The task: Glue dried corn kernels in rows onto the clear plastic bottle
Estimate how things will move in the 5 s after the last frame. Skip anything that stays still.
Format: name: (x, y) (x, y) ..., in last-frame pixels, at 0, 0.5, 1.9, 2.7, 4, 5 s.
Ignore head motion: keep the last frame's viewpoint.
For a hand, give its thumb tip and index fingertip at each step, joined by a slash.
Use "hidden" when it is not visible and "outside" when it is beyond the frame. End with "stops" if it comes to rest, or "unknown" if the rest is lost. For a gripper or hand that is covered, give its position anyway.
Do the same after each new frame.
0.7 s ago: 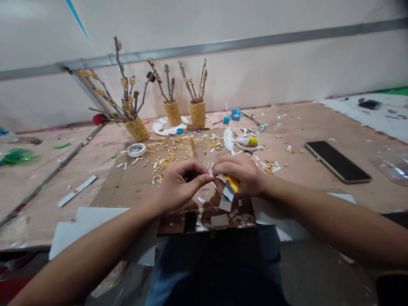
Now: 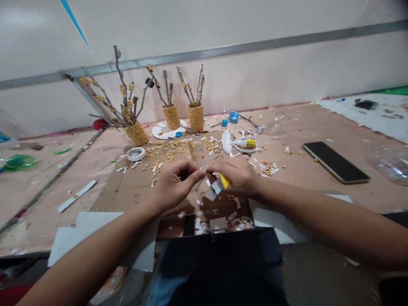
yellow utility knife: (220, 184) (223, 161) (223, 163) (228, 157) (234, 149) (224, 195)
clear plastic bottle: (198, 154) hidden (196, 167) (198, 154) stops
dried corn kernel: (206, 172) (206, 161) (205, 160) hidden hidden hidden
right hand: (211, 175)/(206, 175) (206, 162)/(208, 163) (210, 164)/(207, 163) (213, 154)/(215, 158) (220, 146)/(224, 156) (208, 184)/(202, 181)

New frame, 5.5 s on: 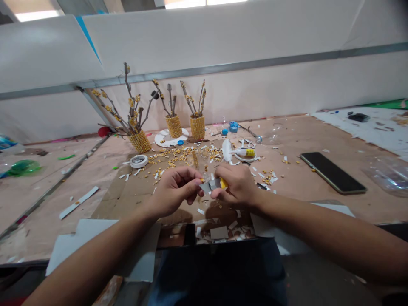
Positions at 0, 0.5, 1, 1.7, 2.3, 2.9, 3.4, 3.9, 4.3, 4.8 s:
yellow utility knife: (218, 184) (217, 186) (231, 173) (232, 200) (224, 173) (224, 168) (223, 169) (222, 170) stops
clear plastic bottle: (201, 162) (201, 162) (201, 162) (201, 162) (199, 177) stops
dried corn kernel: (203, 180) (202, 184) (203, 184) (208, 187) (210, 172) (209, 171) (208, 171) hidden hidden hidden
left hand: (205, 181)/(202, 184) (206, 186)/(203, 189) (206, 184)/(201, 187) (213, 188)/(208, 190) (202, 178)/(195, 144) (205, 178)/(198, 148) stops
right hand: (208, 196)/(218, 185) (205, 198)/(218, 187) (215, 172)/(224, 174) (212, 190)/(208, 191) (212, 175)/(210, 174) (209, 171)/(212, 171) (209, 171)/(214, 171) (210, 171)/(213, 170) stops

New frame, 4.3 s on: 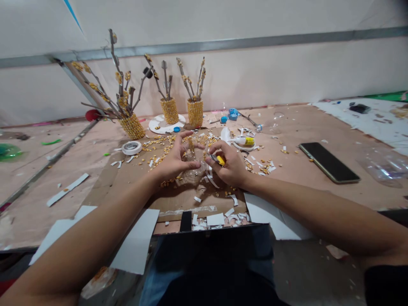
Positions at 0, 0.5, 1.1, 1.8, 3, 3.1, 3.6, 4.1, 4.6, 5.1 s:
yellow utility knife: (219, 159) (219, 160) (235, 132) (226, 140) (225, 141) (225, 142) (226, 142) (234, 142) (226, 186) (220, 174)
dried corn kernel: hidden hidden hidden hidden hidden hidden hidden (167, 149) (205, 167) (202, 166)
left hand: (202, 166)/(194, 135) (201, 166)/(194, 135) (184, 155)/(181, 126) (164, 156)/(164, 156) (158, 165)/(162, 164) (158, 165)/(162, 165) (162, 165)/(161, 167) (169, 151)/(164, 148) (208, 168)/(206, 169) (206, 169)/(201, 170)
right hand: (206, 160)/(210, 155) (207, 161)/(210, 155) (229, 136)/(226, 137) (223, 144)/(225, 147) (220, 144)/(224, 150) (220, 144)/(224, 150) (219, 144)/(224, 149) (222, 141)/(223, 144) (210, 173)/(209, 171) (205, 181)/(214, 172)

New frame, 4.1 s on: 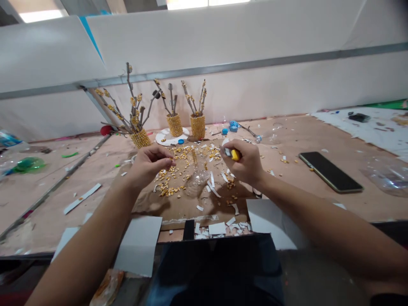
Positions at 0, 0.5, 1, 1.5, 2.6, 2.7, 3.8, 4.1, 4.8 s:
yellow utility knife: (233, 154) (226, 194) (220, 183) (215, 180) (215, 186) (220, 168) (232, 172) (222, 175) (225, 174)
dried corn kernel: (173, 161) (207, 177) (204, 176) (202, 177) (203, 183) (205, 195) (216, 164) hidden hidden
left hand: (175, 162)/(171, 159) (209, 177)/(207, 178) (207, 178)/(203, 179) (205, 180)/(202, 180) (208, 190)/(198, 190) (208, 194)/(200, 194) (197, 173)/(186, 154) (200, 176)/(193, 148) (201, 172)/(200, 158)
right hand: (222, 152)/(223, 156) (211, 182)/(210, 180) (206, 189)/(215, 181) (204, 189)/(215, 180) (204, 192)/(216, 182) (211, 174)/(221, 174) (220, 168)/(217, 169) (218, 172)/(212, 172) (218, 174)/(213, 171)

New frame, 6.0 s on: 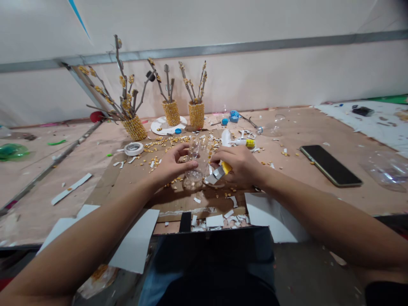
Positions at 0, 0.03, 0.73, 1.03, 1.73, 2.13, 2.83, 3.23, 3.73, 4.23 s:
yellow utility knife: (222, 170) (222, 170) (224, 166) (223, 165) (224, 163) (223, 164) (227, 171) (224, 178) stops
right hand: (216, 168)/(212, 166) (215, 169)/(212, 166) (221, 161)/(212, 161) (221, 159)/(213, 159) (224, 159)/(214, 159) (221, 158)/(214, 160) (221, 161)/(214, 161) stops

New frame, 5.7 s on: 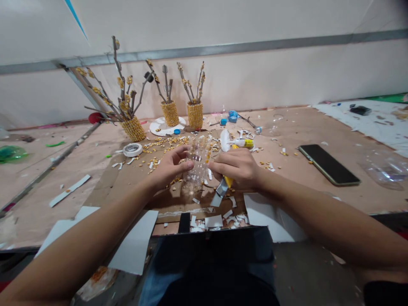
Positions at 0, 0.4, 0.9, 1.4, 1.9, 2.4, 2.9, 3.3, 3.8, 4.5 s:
yellow utility knife: (224, 185) (225, 185) (237, 177) (237, 171) (236, 170) (238, 152) (229, 150) (223, 154) (220, 158) (216, 174)
clear plastic bottle: (196, 168) (196, 168) (193, 163) (193, 163) (193, 163) (193, 163) (189, 153) stops
right hand: (215, 170)/(210, 172) (216, 170)/(210, 172) (222, 162)/(217, 165) (219, 165)/(218, 162) (220, 162)/(217, 161) (223, 150)/(222, 150) (215, 152)/(214, 152) (204, 169)/(203, 157) (205, 169)/(206, 158) (209, 172)/(204, 170)

